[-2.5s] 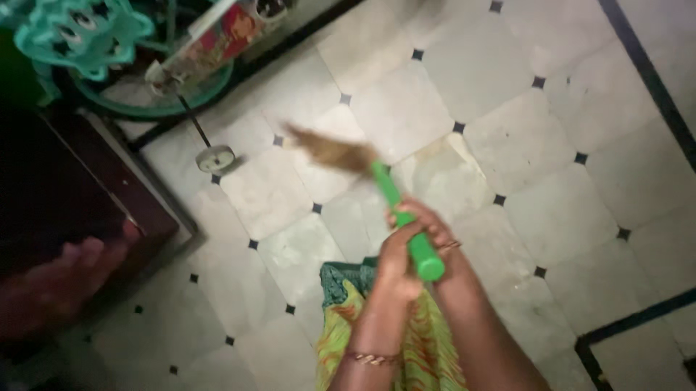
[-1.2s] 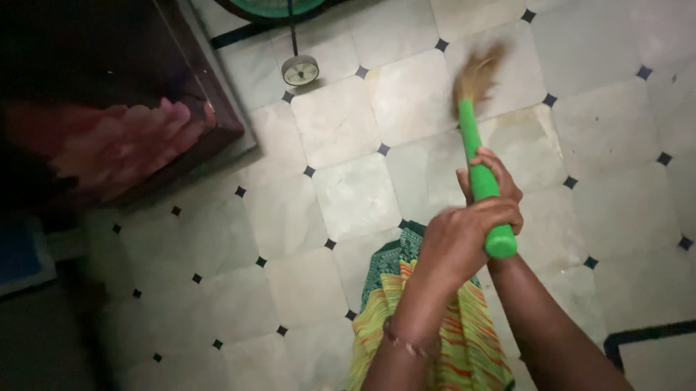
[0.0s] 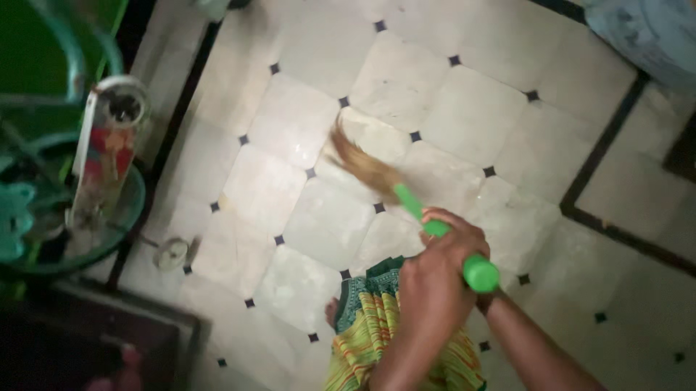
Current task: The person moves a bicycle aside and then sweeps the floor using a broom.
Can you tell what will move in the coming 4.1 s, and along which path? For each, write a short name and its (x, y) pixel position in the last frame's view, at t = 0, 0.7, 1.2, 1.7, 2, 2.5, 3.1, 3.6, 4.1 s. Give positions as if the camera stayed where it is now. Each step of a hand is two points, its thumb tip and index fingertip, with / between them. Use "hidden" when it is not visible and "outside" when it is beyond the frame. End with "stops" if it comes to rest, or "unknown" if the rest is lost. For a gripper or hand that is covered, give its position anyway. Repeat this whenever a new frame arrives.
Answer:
grass broom with green handle: (409, 201) (447, 280) (580, 385) (481, 336) (506, 351) (379, 240) (369, 273) (434, 295) (477, 300)
left hand: (472, 264)/(485, 246) (463, 371)/(490, 347) outside outside outside (349, 308)/(363, 304) (332, 327)/(355, 326) (365, 369)/(382, 381) (427, 368)/(443, 369)
right hand: (434, 227)/(427, 209) (444, 295)/(454, 281) outside (449, 368)/(461, 347) outside/(473, 388) (359, 260)/(370, 252) (351, 288)/(360, 278) (384, 319)/(403, 319) (434, 319)/(443, 309)

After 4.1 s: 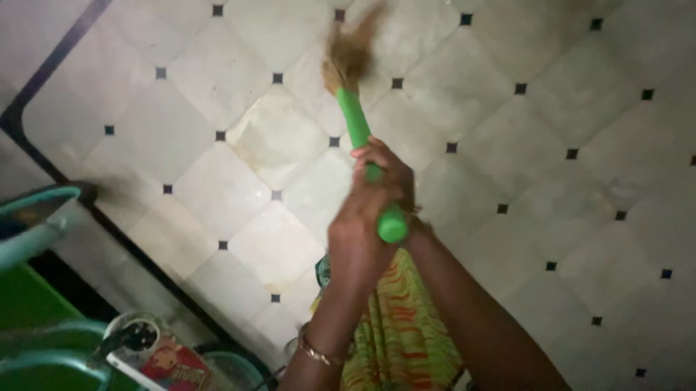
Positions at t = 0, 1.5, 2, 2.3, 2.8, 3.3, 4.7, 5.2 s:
grass broom with green handle: (355, 119) outside outside outside outside outside outside outside
left hand: (397, 209)/(397, 194) (472, 73)/(484, 58) (627, 51)/(633, 25) outside outside outside outside outside
right hand: (366, 173)/(365, 159) (417, 62)/(428, 35) (554, 4)/outside outside outside outside outside outside

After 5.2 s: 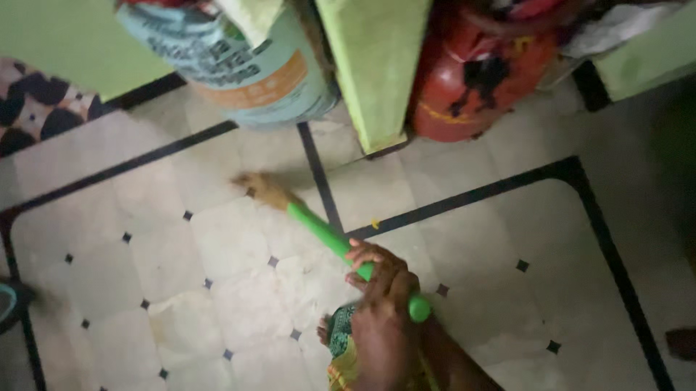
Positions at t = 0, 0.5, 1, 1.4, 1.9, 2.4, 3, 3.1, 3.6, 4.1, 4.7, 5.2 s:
grass broom with green handle: (318, 227) (267, 220) (193, 214) (109, 221) (72, 215) (126, 207) (95, 245) (58, 242) (81, 263) (8, 248) outside outside
left hand: (402, 301)/(412, 286) (317, 276)/(308, 259) (210, 277)/(198, 264) (147, 308)/(130, 293) (120, 277)/(102, 258) (139, 248)/(127, 238) (107, 273)/(94, 264) (90, 266)/(74, 257) (96, 280)/(79, 268) (42, 305)/(11, 291) (16, 343)/outside outside
right hand: (368, 277)/(358, 262) (287, 253)/(287, 243) (211, 247)/(211, 237) (166, 272)/(158, 260) (128, 259)/(124, 238) (166, 237)/(164, 225) (140, 255)/(139, 246) (100, 254)/(99, 246) (109, 277)/(114, 262) (84, 283)/(68, 259) (27, 331)/(24, 300) (70, 390)/(57, 370)

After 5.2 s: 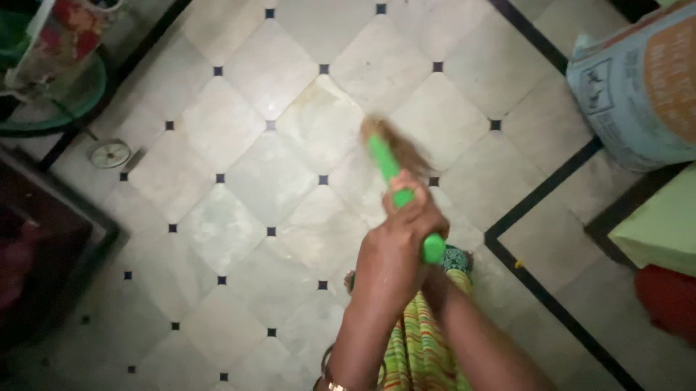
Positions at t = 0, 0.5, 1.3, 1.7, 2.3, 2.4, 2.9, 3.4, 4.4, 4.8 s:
grass broom with green handle: (384, 159) (305, 160) (350, 81) outside (273, 70) (279, 32) (168, 48) outside outside outside
left hand: (426, 257)/(440, 236) (378, 223)/(389, 208) (422, 113)/(428, 96) (452, 39)/(456, 17) (318, 90)/(319, 71) (333, 67)/(337, 52) (232, 69)/(228, 50) outside outside outside
right hand: (386, 206)/(400, 184) (334, 196)/(341, 185) (371, 123)/(375, 109) (410, 31)/(417, 12) (299, 100)/(294, 93) (301, 74)/(300, 67) (213, 97)/(211, 87) outside outside outside

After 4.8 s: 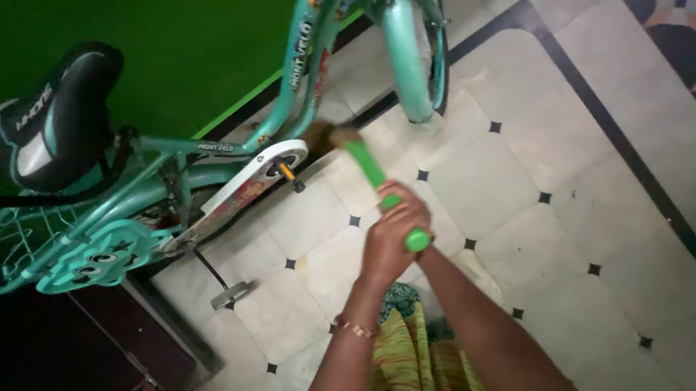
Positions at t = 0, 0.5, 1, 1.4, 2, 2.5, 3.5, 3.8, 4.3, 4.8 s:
grass broom with green handle: (367, 163) (436, 167) (557, 102) (657, 6) outside outside (679, 132) (599, 107) outside outside
left hand: (422, 231)/(423, 227) (434, 256)/(436, 253) (560, 231)/(580, 223) (658, 152)/(683, 138) outside outside (609, 161)/(626, 158) (561, 135)/(578, 134) (623, 191)/(648, 192) outside
right hand: (383, 206)/(381, 196) (415, 205)/(422, 200) (527, 161)/(536, 160) (605, 84)/(620, 80) (661, 76)/(677, 70) (689, 78)/(689, 85) (602, 157)/(616, 159) (570, 133)/(579, 136) (632, 170)/(645, 175) (686, 193)/outside

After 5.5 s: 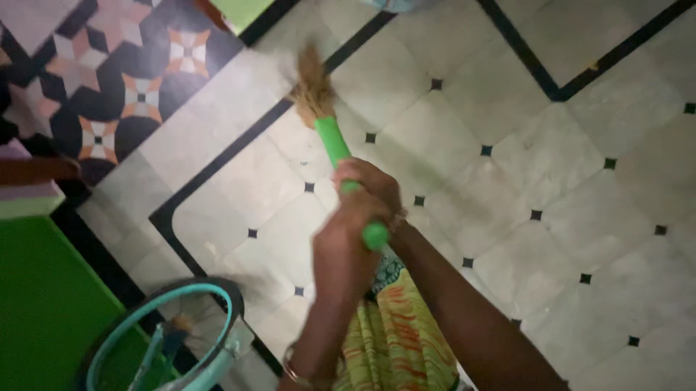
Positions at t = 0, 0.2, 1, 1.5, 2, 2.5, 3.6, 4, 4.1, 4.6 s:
grass broom with green handle: (332, 140) (428, 125) (462, 83) outside outside outside outside (411, 45) (374, 33) outside
left hand: (382, 225)/(390, 218) (487, 257)/(497, 254) (522, 228)/(538, 217) (562, 64)/(563, 46) (622, 67)/(625, 47) outside (675, 51)/(694, 24) (535, 71)/(540, 51) (507, 61)/(513, 44) (464, 9)/outside
right hand: (340, 185)/(344, 182) (428, 192)/(439, 188) (446, 175)/(468, 178) (505, 44)/(510, 36) (502, 68)/(508, 61) outside (560, 86)/(565, 84) (443, 105)/(440, 81) (428, 80)/(417, 63) (405, 14)/(401, 9)

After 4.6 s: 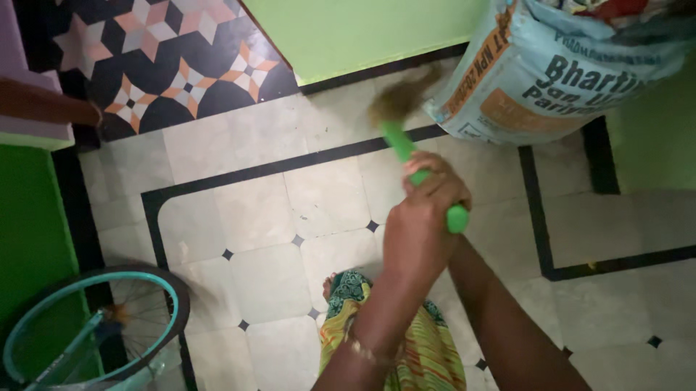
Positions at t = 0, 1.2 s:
grass broom with green handle: (398, 140) (381, 218)
left hand: (458, 215)/(465, 207) (421, 293)/(428, 284)
right hand: (417, 179)/(418, 171) (386, 295)/(384, 285)

